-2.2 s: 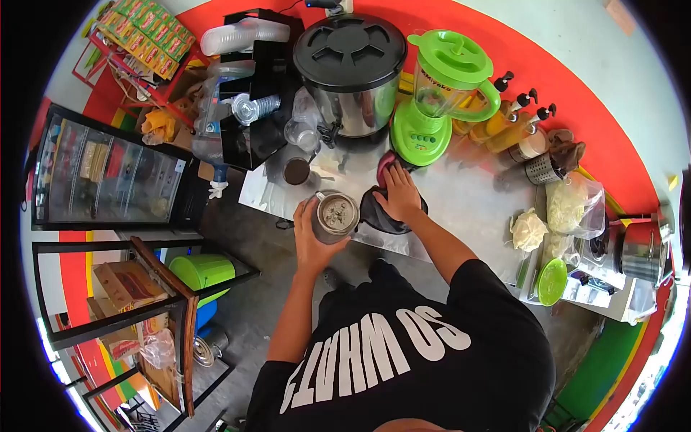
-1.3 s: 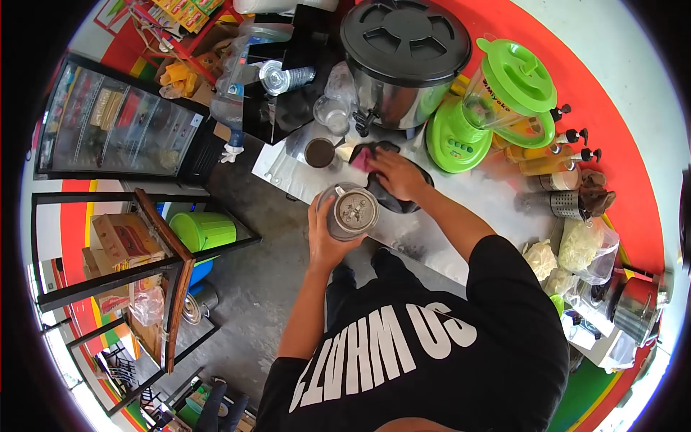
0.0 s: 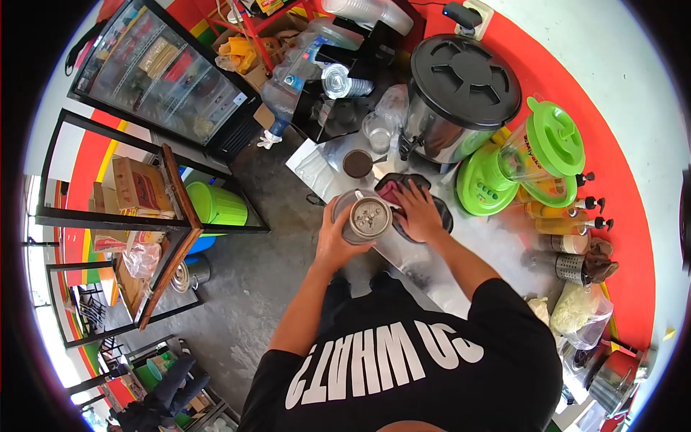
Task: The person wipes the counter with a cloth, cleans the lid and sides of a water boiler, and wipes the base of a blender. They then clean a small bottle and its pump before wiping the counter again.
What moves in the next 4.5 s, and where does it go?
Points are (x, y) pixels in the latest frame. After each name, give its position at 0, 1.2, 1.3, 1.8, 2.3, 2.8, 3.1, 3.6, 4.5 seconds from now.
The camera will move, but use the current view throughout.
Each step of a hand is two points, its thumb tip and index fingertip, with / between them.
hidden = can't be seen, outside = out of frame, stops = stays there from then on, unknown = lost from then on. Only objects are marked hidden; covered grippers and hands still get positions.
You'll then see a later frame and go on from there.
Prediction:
black and pink cloth: (411, 205) (419, 204) (418, 198) (411, 209) (407, 190) (444, 252) (472, 268) (454, 268) (319, 203)
plastic jar with metal strainer on top: (365, 218) (364, 217) (366, 217) (367, 218) (369, 220) (408, 208) (436, 196) (442, 191) (442, 191)
right hand: (395, 216)/(397, 189) (402, 206)/(411, 180) (402, 194)/(417, 171) (395, 218)/(396, 193) (392, 192)/(393, 171) (429, 256)/(432, 233) (463, 263)/(481, 245) (439, 258)/(470, 252) (322, 213)/(323, 192)

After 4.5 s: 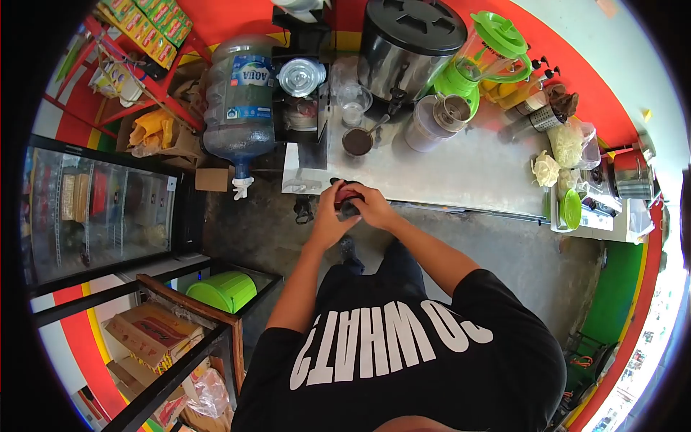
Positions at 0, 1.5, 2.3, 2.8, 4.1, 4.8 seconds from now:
black and pink cloth: (347, 199) (305, 170) (323, 161) (324, 162) (320, 166) (286, 165)
metal spoon: (377, 126) (374, 131) (382, 141) (375, 133) (381, 129) (380, 130)
left hand: (354, 214)/(342, 182) (302, 163)/(288, 147) (322, 165)/(318, 147) (322, 165)/(317, 148) (319, 183)/(318, 161) (270, 159)/(265, 148)
right hand: (354, 206)/(341, 188) (382, 130)/(380, 131) (390, 134)/(382, 141) (389, 126)/(383, 132) (391, 118)/(383, 128) (378, 133)/(377, 131)

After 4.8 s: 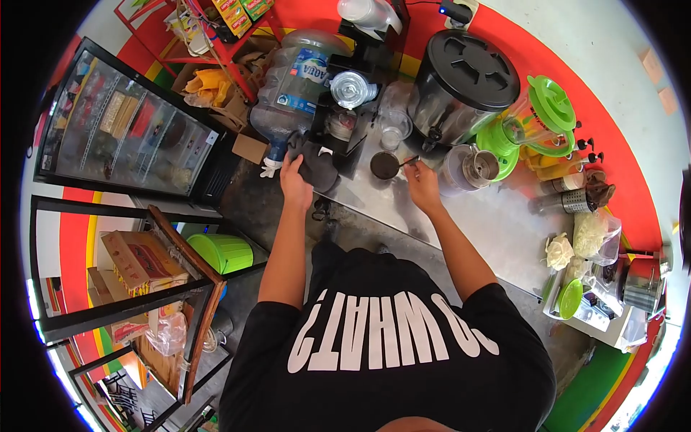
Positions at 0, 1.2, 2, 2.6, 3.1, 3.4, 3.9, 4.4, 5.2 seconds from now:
black and pink cloth: (313, 164) (350, 97) (339, 85) (323, 110) (335, 105) (328, 116) (325, 60) (370, 70) (366, 63)
left hand: (300, 154)/(300, 142) (347, 98)/(357, 98) (334, 84)/(345, 76) (317, 105)/(333, 99) (332, 96)/(346, 95) (324, 109)/(339, 112) (313, 48)/(331, 37) (354, 51)/(364, 44) (352, 53)/(363, 57)
right hand: (406, 165)/(406, 162) (354, 137)/(362, 130) (356, 137)/(364, 130) (352, 136)/(367, 129) (354, 136)/(363, 131) (349, 134)/(362, 129) (356, 83)/(388, 65) (351, 80)/(379, 63) (355, 90)/(381, 62)

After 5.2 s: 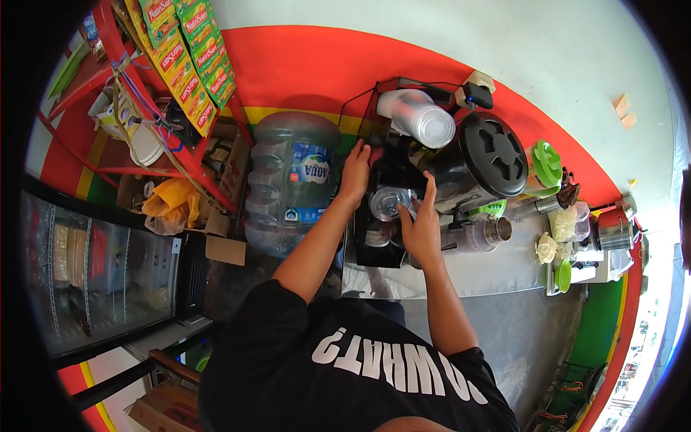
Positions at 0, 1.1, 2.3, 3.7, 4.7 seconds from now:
black and pink cloth: (375, 152) (360, 114) (333, 250) (442, 289) (428, 179)
left hand: (361, 144)/(365, 142) (355, 112)/(370, 102) (334, 254)/(328, 236) (434, 295)/(445, 279) (385, 189)/(367, 173)
right hand: (404, 206)/(430, 173) (407, 209)/(420, 174) (394, 225)/(402, 206) (466, 264)/(443, 242) (424, 185)/(435, 170)

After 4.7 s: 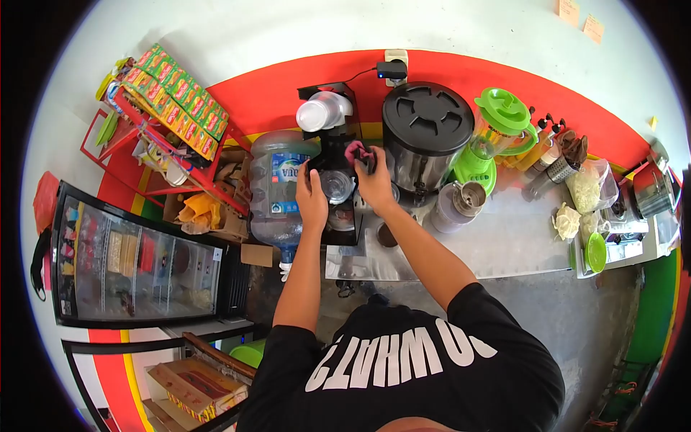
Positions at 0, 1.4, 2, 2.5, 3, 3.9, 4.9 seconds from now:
black and pink cloth: (360, 157) (352, 133) (361, 143) (344, 136) (354, 132) (359, 100) (358, 176)
left hand: (315, 171)/(307, 162) (305, 177)/(310, 179) (305, 177)/(309, 175) (307, 175)/(311, 177) (307, 176)/(308, 174) (308, 175)/(305, 170) (310, 175)/(308, 164)
right hand: (354, 162)/(367, 147) (348, 125)/(351, 111) (365, 140)/(361, 137) (351, 123)/(350, 117) (350, 120)/(351, 121) (356, 89)/(350, 91) (355, 147)/(355, 154)

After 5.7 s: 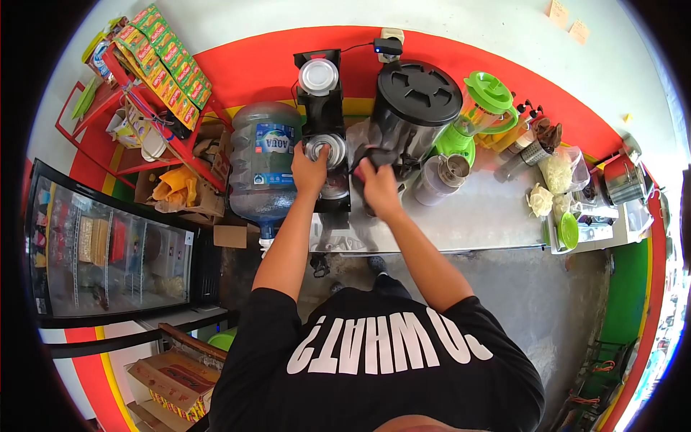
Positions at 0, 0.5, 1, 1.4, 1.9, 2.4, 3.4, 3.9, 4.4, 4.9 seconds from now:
black and pink cloth: (375, 163) (386, 176) (420, 83) (404, 99) (429, 79) (403, 84) (407, 77) (420, 78) (423, 86) (429, 87)
left hand: (326, 146)/(300, 139) (322, 148)/(296, 142) (399, 113)/(397, 87) (396, 114)/(391, 88) (406, 114)/(390, 89) (398, 109)/(383, 87) (401, 114)/(385, 91) stops
right hand: (364, 162)/(366, 154) (379, 156)/(381, 149) (422, 110)/(421, 91) (421, 115)/(412, 92) (429, 82)/(428, 60) (407, 99)/(396, 80) (405, 82)/(407, 75) (424, 85)/(426, 71) (426, 92)/(434, 74) (430, 100)/(436, 79)

